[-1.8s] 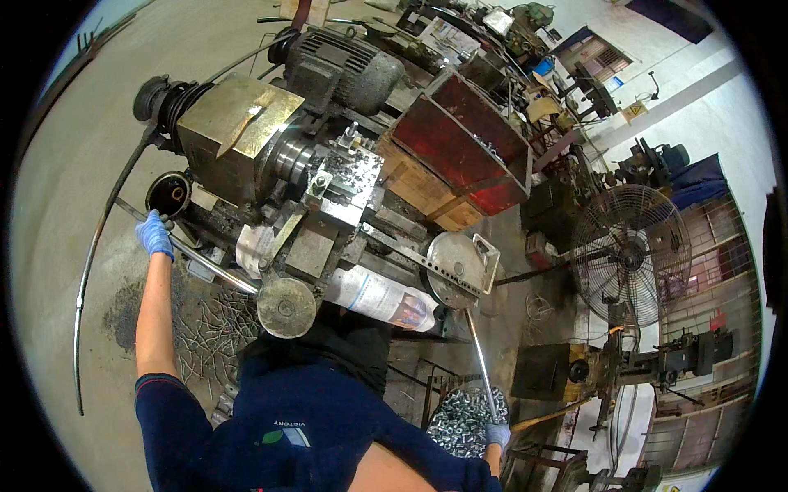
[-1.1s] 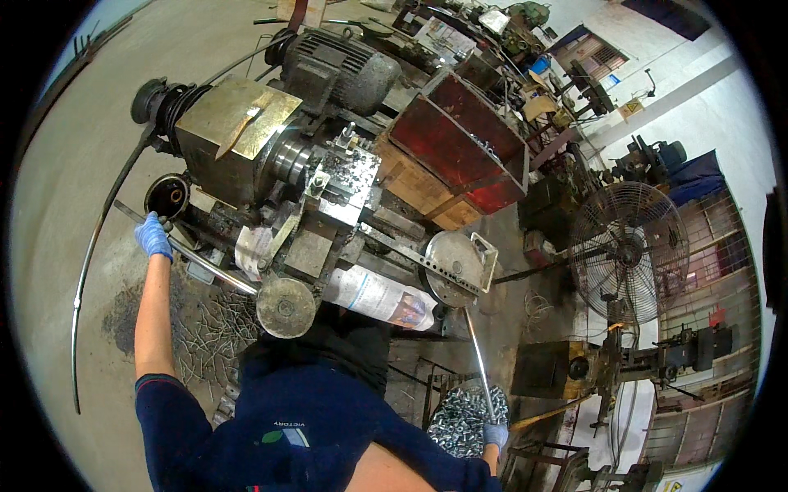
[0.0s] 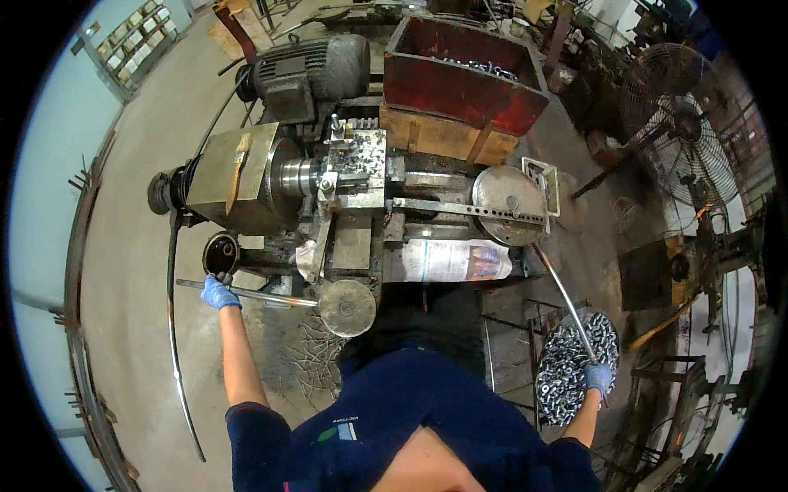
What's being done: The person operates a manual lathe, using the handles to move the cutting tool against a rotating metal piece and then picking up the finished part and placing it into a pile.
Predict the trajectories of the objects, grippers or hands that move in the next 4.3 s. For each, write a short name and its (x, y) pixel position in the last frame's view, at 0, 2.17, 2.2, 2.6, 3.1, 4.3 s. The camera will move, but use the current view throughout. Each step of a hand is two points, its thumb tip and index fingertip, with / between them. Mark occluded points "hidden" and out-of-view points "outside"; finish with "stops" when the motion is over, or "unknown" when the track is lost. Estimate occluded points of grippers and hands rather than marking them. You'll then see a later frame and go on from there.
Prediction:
steel carriage-feed lever on large disc: (569, 307) (587, 249) (592, 235) (585, 229) stops
left hand: (210, 272)/(215, 272) (218, 283)/(223, 282) (219, 281)/(224, 280) (236, 304)/(238, 306) (286, 311)/(280, 308) (173, 343)/(171, 344)
right hand: (592, 366)/(598, 370) (589, 255)/(601, 254) (590, 244)/(603, 243) (561, 245)/(581, 230) (526, 235)/(534, 238) (304, 171)/(323, 165)

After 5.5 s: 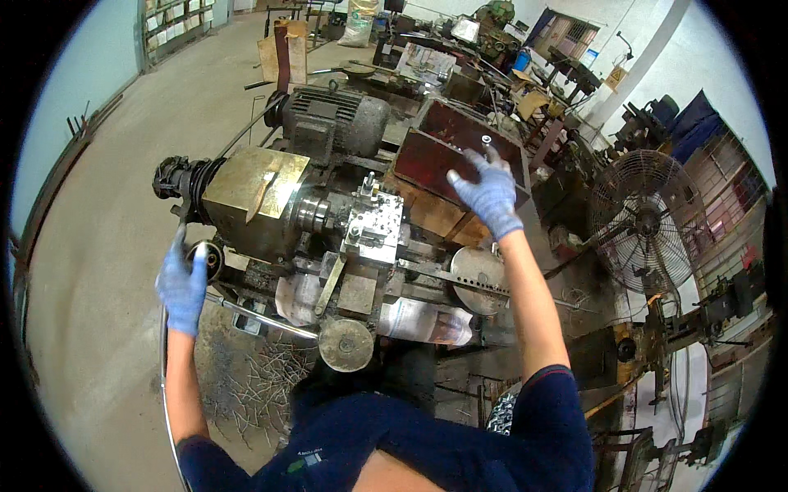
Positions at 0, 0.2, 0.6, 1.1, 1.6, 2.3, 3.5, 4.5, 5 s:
wooden-handled brush: (262, 191) (262, 191) (319, 225) (305, 213) (264, 183) (257, 185) stops
steel cross-feed lever with round hub: (252, 315) (252, 315) (252, 315) (252, 315) (252, 315) (252, 315) (229, 305) (241, 310) (251, 311)
small shiny metal bushing: hidden hidden hidden hidden hidden hidden hidden (519, 385) (466, 309)
left hand: (203, 248)/(183, 230) (254, 212)/(232, 187) (308, 237)/(307, 229) (291, 231)/(290, 222) (254, 210)/(246, 197) (317, 255)/(322, 238) (236, 281)/(229, 276) (239, 286)/(236, 282) (233, 273)/(230, 268)
right hand: (451, 175)/(467, 156) (429, 256)/(442, 237) (452, 322)/(458, 317) (470, 329)/(473, 324) (502, 351)/(505, 350) (500, 357)/(502, 356) (520, 393)/(528, 399) (517, 383)/(527, 386) (463, 322)/(465, 314)

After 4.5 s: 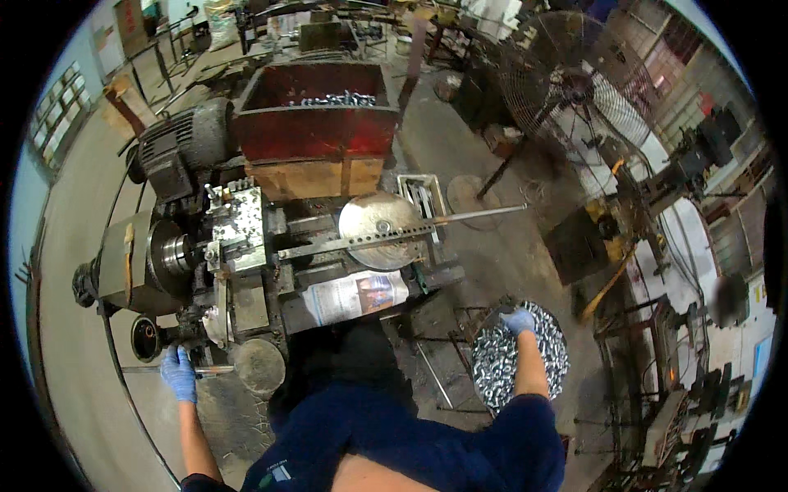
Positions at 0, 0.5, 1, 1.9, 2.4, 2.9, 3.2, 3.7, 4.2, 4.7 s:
steel cross-feed lever with round hub: (192, 369) (190, 371) (177, 372) stops
steel carriage-feed lever on large disc: (481, 214) (481, 214) (481, 214) (481, 214) (481, 214) (484, 212) (488, 219) (511, 280) (504, 288) (505, 289)
long curved steel collet lever: (130, 406) (130, 406) (127, 426) stops
small shiny metal bushing: (505, 315) (378, 280) (201, 255) (176, 263) (192, 254) stops
left hand: (180, 349)/(178, 346) (162, 345)/(159, 341) (158, 436)/(156, 438) (139, 444)/(135, 443) (154, 395)/(158, 401) (181, 371)/(178, 373) (160, 375)/(163, 376) (140, 356)/(148, 361) stops
right hand: (500, 316)/(514, 313) (380, 295)/(382, 284) (208, 275)/(218, 250) (172, 262)/(192, 248) (227, 216)/(245, 206) (452, 220)/(462, 208) (487, 232)/(498, 218) (551, 331)/(562, 326) (547, 342)/(557, 342) (544, 347)/(558, 347)

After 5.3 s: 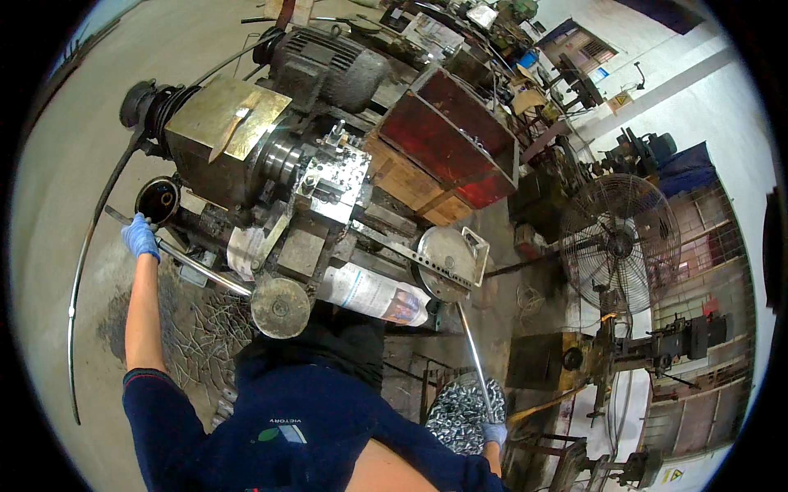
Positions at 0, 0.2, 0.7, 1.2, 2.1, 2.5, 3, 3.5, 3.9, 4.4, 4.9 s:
steel carriage-feed lever on large disc: (477, 359) (476, 361) (473, 362) (470, 370) (465, 369) (469, 366) (500, 337) (510, 278) stops
long curved steel collet lever: (79, 271) (79, 271) (79, 271) (79, 271) (79, 271) (79, 271) (79, 271) (79, 271) (79, 271) (79, 271) (103, 269)
small shiny metal bushing: (302, 169) (302, 169) (302, 169) (302, 169) (302, 169) (302, 169) (302, 169) (302, 169) (302, 169) (302, 169) (280, 161)
left hand: (139, 211)/(141, 216) (140, 211)/(142, 216) (137, 212)/(140, 215) (135, 213)/(137, 214) (134, 212)/(137, 213) (133, 212)/(136, 213) (132, 219)/(135, 221) (129, 235)/(135, 237) (192, 263)/(182, 260) (157, 257)/(152, 256) (102, 254)/(99, 272)
right hand: (484, 423)/(493, 426) (485, 423)/(494, 428) (481, 424)/(487, 431) (479, 426)/(486, 433) (473, 433)/(479, 435) (468, 418)/(481, 421) (497, 346)/(505, 348) (467, 299)/(491, 290) (446, 330)/(454, 333) (354, 202)/(367, 191) (265, 181)/(284, 171)

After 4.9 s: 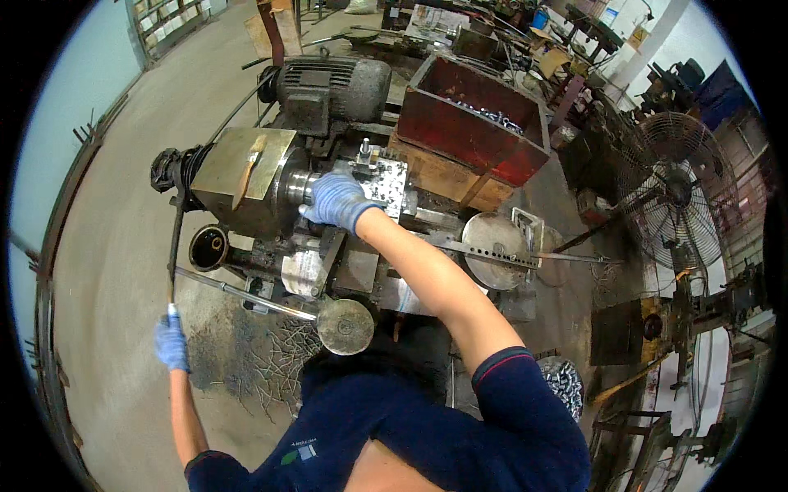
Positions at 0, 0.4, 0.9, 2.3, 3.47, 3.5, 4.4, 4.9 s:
long curved steel collet lever: (171, 320) (173, 312) (178, 282) stops
small shiny metal bushing: (315, 191) (320, 188) (489, 115) hidden hidden hidden hidden hidden
small shiny metal bushing: hidden hidden hidden hidden (531, 357) (529, 359) (406, 274) (388, 266)
left hand: (169, 307)/(169, 322) (181, 297)/(168, 300) (205, 232)/(184, 212) (230, 197)/(224, 183) (283, 270)/(278, 274) (283, 269)/(277, 275) (391, 272)/(410, 285) (370, 259)/(367, 266)
right hand: (306, 212)/(322, 198) (307, 209)/(319, 194) (470, 113)/(491, 103) (551, 334)/(554, 341) (532, 355)/(544, 352) (532, 354)/(544, 350) (404, 323)/(400, 292) (361, 310)/(365, 285)

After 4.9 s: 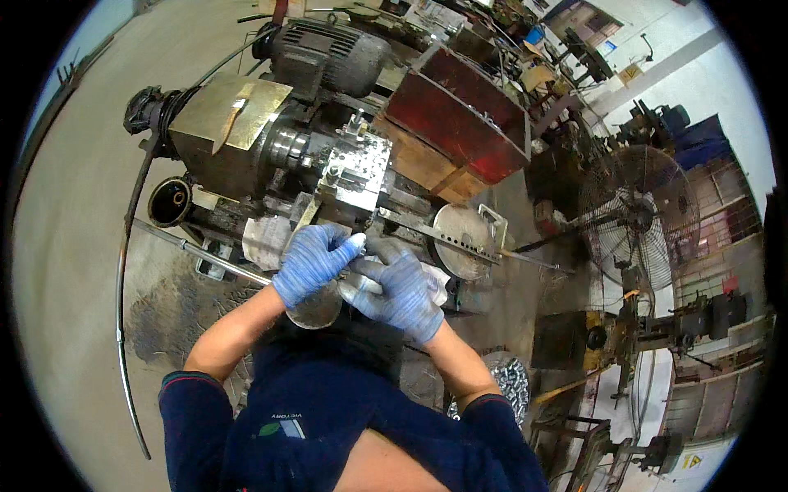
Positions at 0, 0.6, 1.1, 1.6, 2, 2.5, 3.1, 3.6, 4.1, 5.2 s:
steel carriage-feed lever on large disc: (533, 261) (533, 261) (533, 261) (533, 261) (533, 261) (533, 261) (533, 261) (528, 264) (509, 334) (499, 340)
long curved steel collet lever: (121, 295) (122, 274) (121, 280) (99, 287) (92, 271) (90, 259) (98, 283) stops
small shiny metal bushing: (363, 250) (318, 160) (311, 158) (329, 162) (314, 147) (326, 158) (310, 160) stops
left hand: (364, 239)/(355, 246) (119, 274)/(111, 270) (129, 294)/(119, 294) (95, 307)/(91, 301) (89, 288)/(87, 287) (81, 283)/(81, 279) (203, 258)/(198, 255) (152, 237)/(151, 237) (157, 218)/(162, 227) (159, 219)/(164, 224)
right hand: (347, 291)/(354, 266) (301, 179)/(318, 171) (295, 177)/(310, 165) (287, 180)/(314, 169) (275, 169)/(297, 152) (287, 174)/(315, 170) (483, 253)/(491, 255) (516, 269)/(527, 260) (528, 387)/(535, 390) (515, 400)/(523, 404)

